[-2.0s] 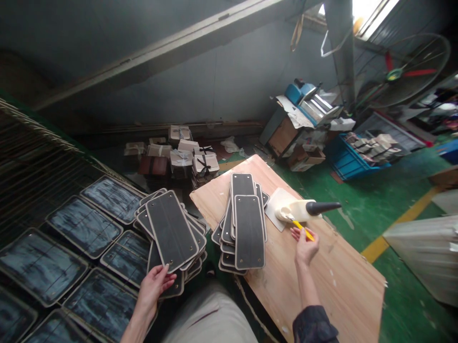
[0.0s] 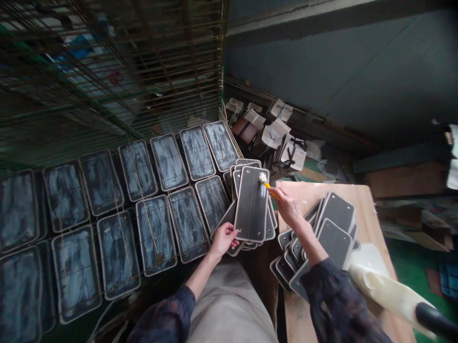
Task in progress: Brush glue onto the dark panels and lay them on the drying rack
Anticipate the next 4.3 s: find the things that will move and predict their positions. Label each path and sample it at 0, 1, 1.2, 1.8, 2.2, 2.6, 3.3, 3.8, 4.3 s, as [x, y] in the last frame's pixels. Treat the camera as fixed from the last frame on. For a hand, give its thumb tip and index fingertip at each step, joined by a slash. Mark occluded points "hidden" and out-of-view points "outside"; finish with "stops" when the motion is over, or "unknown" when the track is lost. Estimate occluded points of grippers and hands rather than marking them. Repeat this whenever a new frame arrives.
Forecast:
yellow-handled glue brush: [270, 189] [259, 187] [259, 175] [251, 233] [269, 180] [262, 202] [268, 225] [254, 247] [262, 217]
right hand: [272, 196]/[267, 191] [263, 192]/[259, 188] [261, 180]/[256, 176] [260, 236]/[254, 235] [273, 185]/[268, 181] [268, 206]/[262, 204] [274, 235]/[266, 228] [260, 256]/[253, 249] [268, 227]/[265, 221]

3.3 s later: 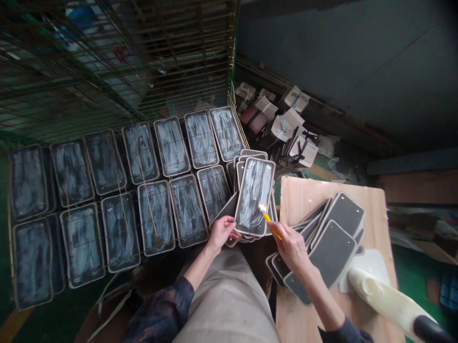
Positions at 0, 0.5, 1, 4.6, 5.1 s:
yellow-handled glue brush: [269, 221] [252, 242] [264, 212] hidden hidden
dark panel with light rim: [255, 195] [255, 197] [256, 197] [65, 253] [71, 248]
left hand: [239, 222]/[236, 222] [239, 223]/[236, 223] [238, 224]/[236, 223] [41, 289]/[44, 290] [52, 286]/[49, 287]
right hand: [274, 232]/[267, 224] [257, 252]/[251, 244] [269, 224]/[266, 217] unknown

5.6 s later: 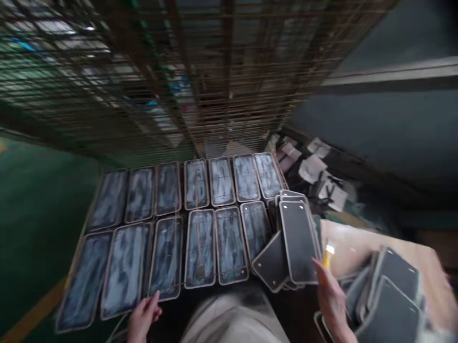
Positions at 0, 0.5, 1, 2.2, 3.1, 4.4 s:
yellow-handled glue brush: [326, 260] [338, 238] [324, 219] [321, 249] [315, 261] [316, 218]
dark panel with light rim: [299, 241] [320, 246] [322, 243] [319, 241] stops
left hand: [178, 285]/[173, 294] [306, 281]/[295, 282] [306, 270]/[297, 277] [302, 267]/[294, 272] stops
right hand: [323, 279]/[318, 264] [343, 250]/[336, 238] [328, 229]/[320, 221] [330, 252]/[321, 248] [325, 270]/[316, 266] [325, 227]/[317, 222]

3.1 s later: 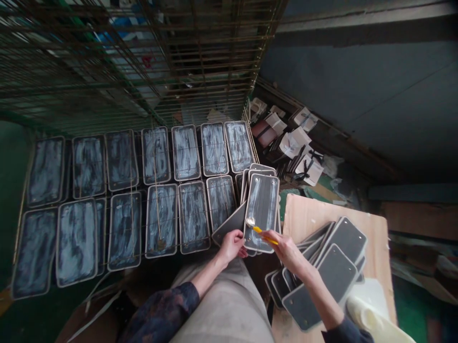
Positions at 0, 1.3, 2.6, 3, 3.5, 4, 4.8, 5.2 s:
yellow-handled glue brush: [260, 232] [270, 190] [271, 224] [281, 219] [284, 241] [268, 254] [282, 200] [292, 183]
dark panel with light rim: [261, 212] [265, 212] [264, 212] [266, 212] [266, 212] [271, 214] [275, 216] [279, 216]
right hand: [267, 239]/[260, 236] [276, 199]/[271, 194] [275, 233]/[268, 228] [288, 218]/[282, 216] [290, 250]/[283, 242] [276, 262]/[270, 257] [291, 200]/[284, 198] [301, 188]/[295, 184]

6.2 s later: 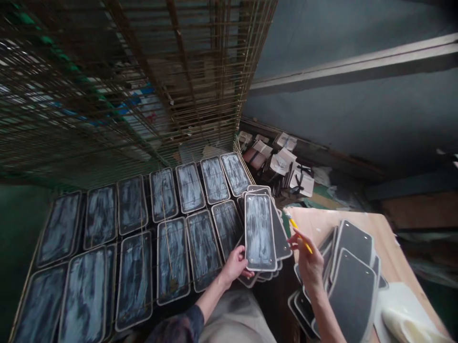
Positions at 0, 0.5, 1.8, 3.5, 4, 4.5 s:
yellow-handled glue brush: [298, 232] [283, 236] [264, 214] hidden hidden [278, 253]
dark panel with light rim: [260, 231] [264, 228] [263, 232] [81, 205] hidden hidden
left hand: [254, 258]/[252, 254] [257, 255]/[254, 253] [254, 259]/[253, 253] [69, 226]/[71, 222] unknown
right hand: [299, 241]/[295, 230] [287, 242]/[283, 237] [268, 212]/[265, 213] unknown

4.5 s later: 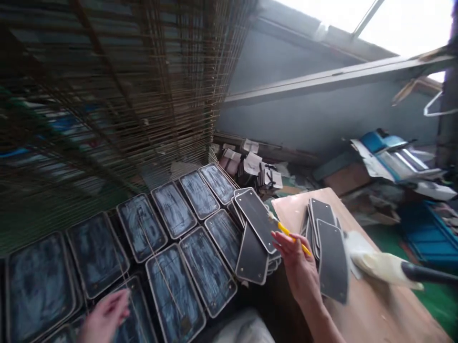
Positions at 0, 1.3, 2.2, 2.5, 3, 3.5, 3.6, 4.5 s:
yellow-handled glue brush: [288, 233] [409, 275] [399, 278] [414, 281] [402, 280] [409, 292] [407, 286] [406, 292]
right hand: [296, 242]/[290, 237] [420, 278]/[404, 272] [406, 284]/[394, 277] [425, 289]/[414, 284] [406, 279]/[406, 283] [422, 294]/[416, 299] [420, 291]/[409, 293] [410, 292]/[417, 299]

